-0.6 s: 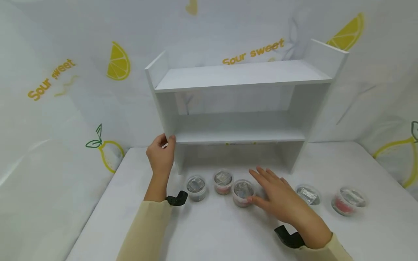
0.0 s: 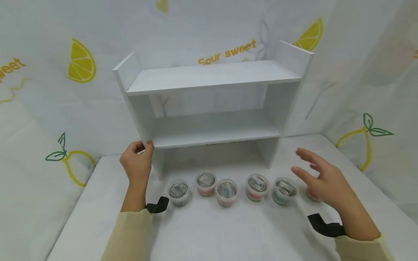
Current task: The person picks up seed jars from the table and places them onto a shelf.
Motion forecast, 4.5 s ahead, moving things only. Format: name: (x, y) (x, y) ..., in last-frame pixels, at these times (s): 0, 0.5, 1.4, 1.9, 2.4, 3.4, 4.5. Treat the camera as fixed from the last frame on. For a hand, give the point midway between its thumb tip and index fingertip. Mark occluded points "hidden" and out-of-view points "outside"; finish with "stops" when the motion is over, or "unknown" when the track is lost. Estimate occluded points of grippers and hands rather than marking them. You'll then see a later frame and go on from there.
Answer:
clear seed jar with red label: (312, 194) (312, 194) (318, 189) (320, 188) (319, 186) (271, 128) (258, 114)
right hand: (300, 160) (339, 173) (330, 183) (330, 183) (330, 180) (279, 125) (261, 107)

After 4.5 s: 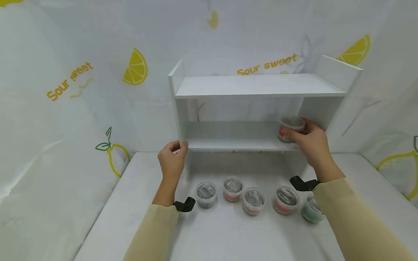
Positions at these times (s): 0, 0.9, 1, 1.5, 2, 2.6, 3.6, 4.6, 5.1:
clear seed jar with teal label: (313, 210) (313, 210) (313, 210) (313, 210) (313, 210) (318, 207) (317, 206) (317, 203) (319, 202)
right hand: (295, 122) (303, 131) (306, 135) (332, 172) (329, 191) (323, 203) (324, 206) (326, 199) (328, 198)

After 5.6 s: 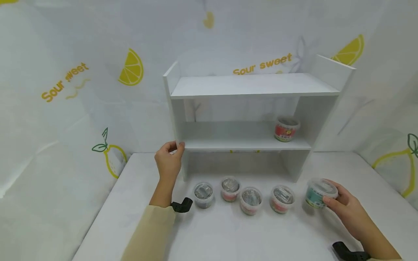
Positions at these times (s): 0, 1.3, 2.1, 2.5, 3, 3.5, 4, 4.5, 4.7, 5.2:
clear seed jar with teal label: (320, 194) (266, 137) (242, 130) stops
right hand: (328, 190) (271, 134) (247, 124) (248, 124) (256, 130) (274, 145) (287, 174) (288, 188) (287, 194) (287, 196)

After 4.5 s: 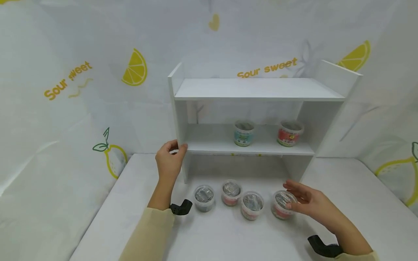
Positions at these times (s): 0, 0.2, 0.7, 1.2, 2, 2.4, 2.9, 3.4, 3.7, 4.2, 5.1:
clear seed jar with red label: (283, 204) (285, 203) (285, 203) (284, 203) (283, 202) (283, 201) (277, 184) (238, 158) (217, 143) (200, 132) (200, 132)
right hand: (291, 192) (289, 199) (290, 201) (289, 201) (289, 202) (290, 198) (284, 181) (244, 156) (222, 140) (204, 125) (205, 126)

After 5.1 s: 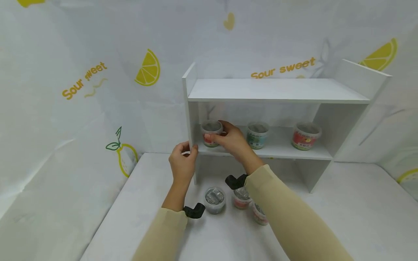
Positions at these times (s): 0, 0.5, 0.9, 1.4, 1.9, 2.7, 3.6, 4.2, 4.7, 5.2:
clear seed jar with pinkish-red label: (259, 214) (259, 214) (259, 214) (259, 214) (259, 214) (266, 209) (268, 208) (294, 181) (336, 119) (345, 79)
right hand: (217, 127) (217, 130) (230, 137) (255, 159) (272, 192) (269, 208) (271, 204) (297, 173) (343, 112) (349, 71)

